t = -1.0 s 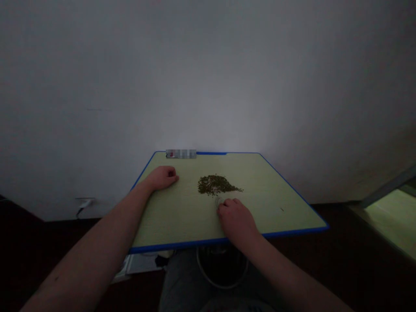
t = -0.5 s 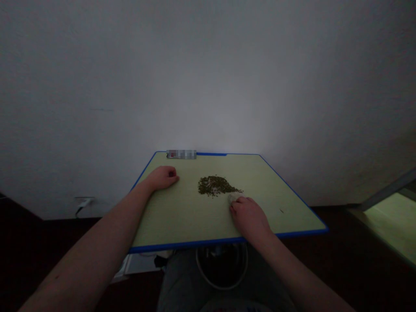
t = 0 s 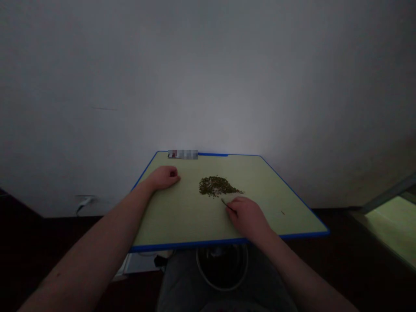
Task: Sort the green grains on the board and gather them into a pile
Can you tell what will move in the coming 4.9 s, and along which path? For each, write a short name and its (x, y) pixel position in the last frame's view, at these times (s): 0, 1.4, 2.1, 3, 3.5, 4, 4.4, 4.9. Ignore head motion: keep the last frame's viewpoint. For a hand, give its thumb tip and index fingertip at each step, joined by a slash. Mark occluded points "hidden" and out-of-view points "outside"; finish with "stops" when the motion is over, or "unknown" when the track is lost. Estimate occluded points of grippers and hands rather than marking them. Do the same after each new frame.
clear plastic protractor: (227, 204) (219, 198) (213, 194) (212, 204) (215, 198) (209, 193) (205, 193) (201, 205)
right hand: (229, 209)/(228, 212) (221, 198)/(218, 200) (216, 196)/(213, 198) (219, 207)/(217, 210) (222, 198)/(217, 199) (215, 195)/(211, 195) (207, 192)/(204, 193) (207, 203)/(202, 204)

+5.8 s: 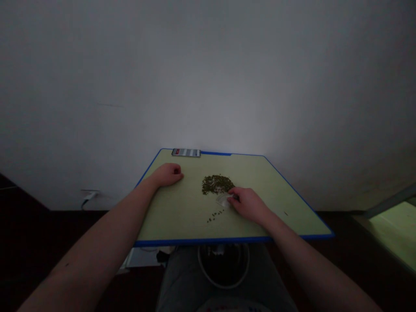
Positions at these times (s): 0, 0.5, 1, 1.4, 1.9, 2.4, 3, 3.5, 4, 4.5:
clear plastic protractor: (225, 200) (203, 210) (213, 222) (223, 221) (228, 225) (230, 228) (240, 228) (227, 228) (233, 227) (233, 225)
right hand: (229, 199)/(228, 195) (209, 208)/(202, 205) (214, 216)/(205, 217) (227, 216)/(220, 214) (233, 221)/(231, 223) (236, 224)/(233, 227) (244, 224)/(239, 221) (232, 223)/(225, 219) (240, 223)/(231, 219) (242, 221)/(232, 218)

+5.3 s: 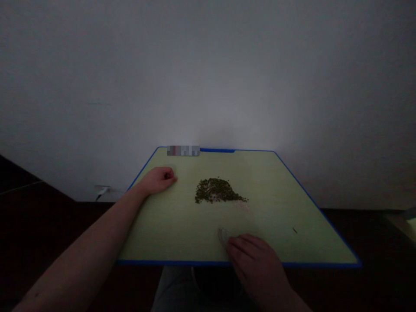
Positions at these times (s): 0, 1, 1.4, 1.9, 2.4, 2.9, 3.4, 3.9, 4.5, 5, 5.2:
clear plastic protractor: (224, 238) (235, 208) (238, 210) (238, 215) (236, 207) (231, 210) (225, 209) (216, 212) (220, 239) (226, 249) (228, 234)
left hand: (175, 179)/(169, 181) (175, 179)/(169, 181) (175, 179)/(170, 181) (174, 179)/(170, 181) (169, 168)/(166, 182) (165, 167)/(163, 183) (161, 169)/(163, 180) (161, 160)/(166, 169) stops
right hand: (235, 252)/(226, 247) (234, 221)/(229, 215) (242, 219)/(237, 217) (245, 221)/(239, 219) (241, 212)/(236, 210) (238, 214)/(232, 213) (234, 210)/(228, 205) (222, 208)/(217, 205) (229, 236)/(223, 235) (236, 246)/(229, 243) (237, 233)/(233, 232)

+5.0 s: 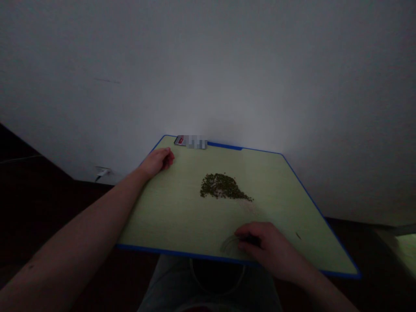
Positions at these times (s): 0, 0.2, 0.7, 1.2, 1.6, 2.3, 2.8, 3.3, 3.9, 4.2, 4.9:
clear plastic protractor: (231, 245) (235, 230) (215, 199) (215, 197) (230, 202) (215, 202) (217, 231) (208, 225) (217, 244) (225, 244) (221, 228)
left hand: (171, 149)/(173, 158) (171, 150)/(173, 159) (172, 151)/(173, 159) (173, 151)/(173, 160) (173, 152)/(173, 159) (176, 155)/(173, 161) (177, 156)/(173, 162) (178, 159)/(174, 162) stops
right hand: (242, 243)/(234, 240) (245, 230)/(240, 228) (221, 203)/(217, 203) (221, 202)/(217, 201) (235, 203)/(231, 203) (223, 199)/(218, 198) (226, 225)/(220, 226) (218, 222)/(211, 219) (227, 235)/(219, 234) (235, 239)/(229, 239) (232, 226)/(226, 227)

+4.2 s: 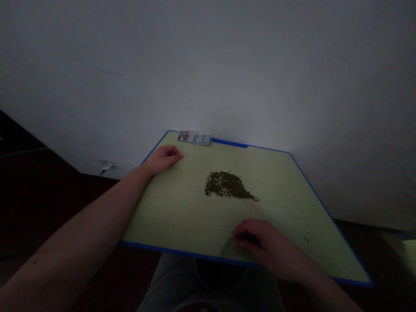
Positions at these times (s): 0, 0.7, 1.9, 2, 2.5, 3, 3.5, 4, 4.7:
clear plastic protractor: (232, 247) (227, 230) (237, 253) (238, 254) (235, 229) (217, 196) (216, 188) (214, 190) (196, 195)
right hand: (243, 243)/(236, 242) (239, 229)/(233, 229) (250, 251)/(243, 251) (251, 252)/(244, 252) (247, 234)/(241, 233) (226, 199)/(222, 198) (222, 191)/(217, 189) (224, 194)/(219, 194) (203, 188)/(196, 188)

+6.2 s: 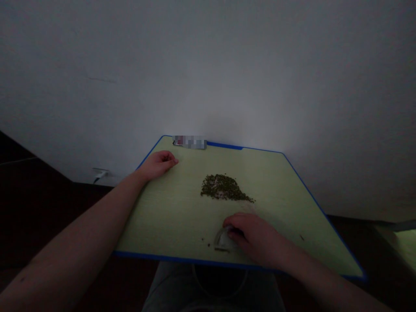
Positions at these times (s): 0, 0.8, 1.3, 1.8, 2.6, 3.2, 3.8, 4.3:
clear plastic protractor: (224, 238) (235, 253) (193, 219) (208, 245) (230, 255) (239, 213) (207, 194) (231, 201)
right hand: (234, 233)/(226, 235) (247, 252)/(235, 248) (204, 215)/(195, 216) (216, 236)/(205, 238) (239, 250)/(230, 252) (250, 217)/(244, 214) (212, 198)/(208, 195) (239, 205)/(233, 201)

